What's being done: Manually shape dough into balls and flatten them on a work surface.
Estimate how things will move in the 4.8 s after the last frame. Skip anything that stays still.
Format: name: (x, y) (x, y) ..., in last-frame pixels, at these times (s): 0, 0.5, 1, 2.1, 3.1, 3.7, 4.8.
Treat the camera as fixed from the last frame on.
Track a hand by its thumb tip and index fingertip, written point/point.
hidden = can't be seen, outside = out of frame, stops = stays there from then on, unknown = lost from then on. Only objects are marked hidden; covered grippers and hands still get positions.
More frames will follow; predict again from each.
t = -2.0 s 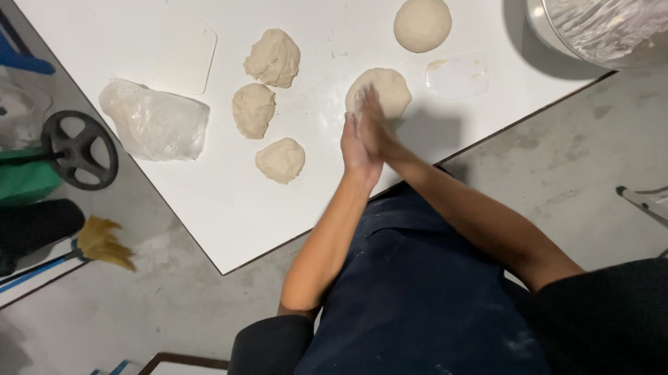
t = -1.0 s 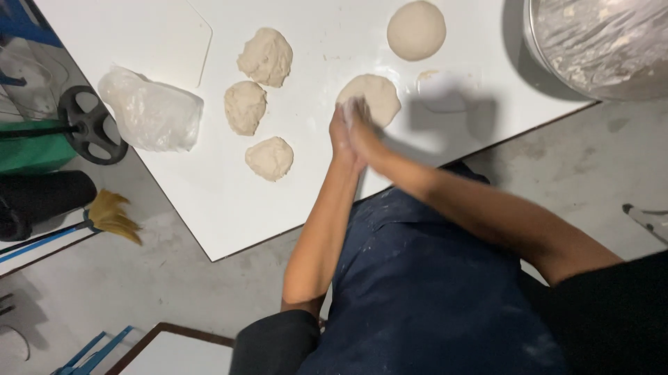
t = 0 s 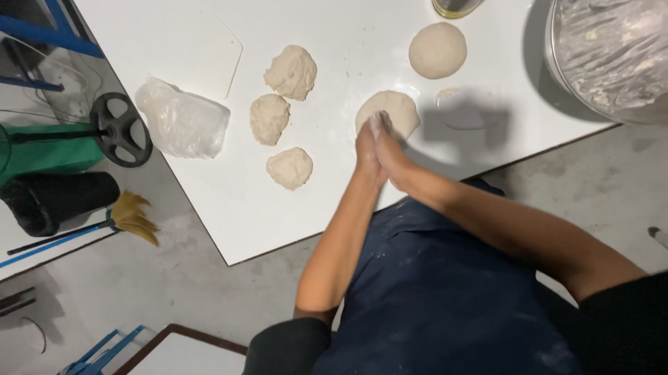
smooth pale dough piece: (388, 116) (388, 116) (388, 116) (388, 116) (388, 116) (366, 110) (368, 113)
left hand: (372, 120)/(387, 120) (368, 115)/(382, 117) (370, 123)/(383, 127) (368, 123)/(385, 112) (353, 134)/(342, 116) (376, 142)/(362, 117) (375, 144)/(362, 118)
right hand: (383, 114)/(374, 120) (375, 116)/(365, 124) (387, 121)/(367, 123) (379, 99)/(373, 103) (378, 164)/(370, 124) (378, 149)/(370, 114) (381, 141)/(373, 110)

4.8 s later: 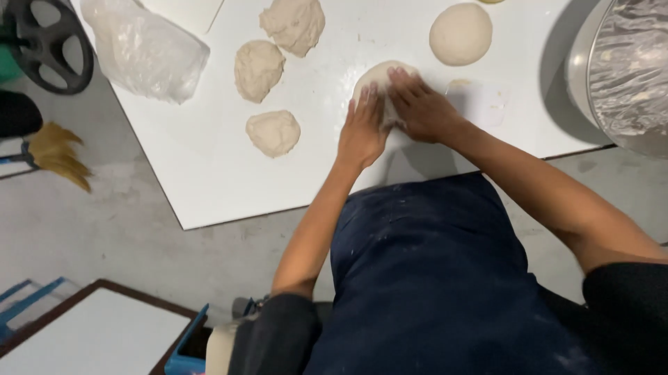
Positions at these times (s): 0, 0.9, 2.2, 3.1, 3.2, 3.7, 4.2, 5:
smooth pale dough piece: (387, 91) (394, 98) (384, 111) (398, 105) (393, 104) (383, 108) (378, 110) (379, 117)
white plastic dough scraper: (477, 103) (477, 103) (477, 103) (446, 125) (436, 122) (455, 104) (420, 115) (434, 139)
left hand: (389, 127)/(379, 95) (314, 140)/(319, 122) (381, 109)/(373, 78) (382, 97)/(389, 77) (378, 97)/(385, 75) (365, 104)/(371, 84) (368, 77)/(372, 55) (356, 104)/(356, 81)
right hand: (395, 124)/(392, 88) (382, 126)/(389, 92) (461, 134)/(509, 91) (442, 133)/(463, 120) (435, 131)/(456, 118) (456, 114)/(471, 97) (420, 120)/(427, 103) (432, 145)/(445, 130)

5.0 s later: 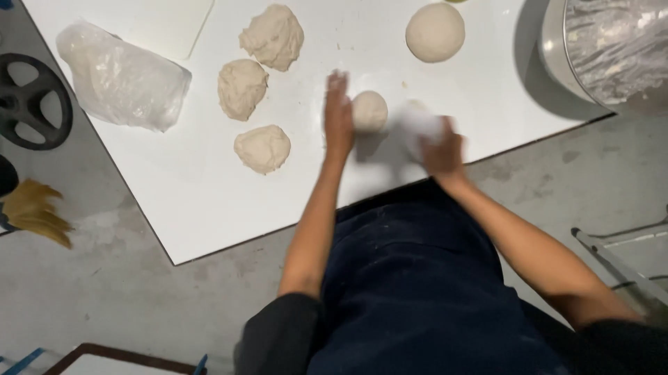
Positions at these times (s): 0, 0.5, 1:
smooth pale dough piece: (367, 111) (369, 101) (384, 110)
white plastic dough scraper: (421, 130) (390, 125) (403, 117)
left hand: (345, 99)/(342, 78) (323, 125)/(317, 108) (370, 90)/(371, 77)
right hand: (421, 135)/(431, 119) (388, 130)/(405, 111) (401, 117)/(412, 102)

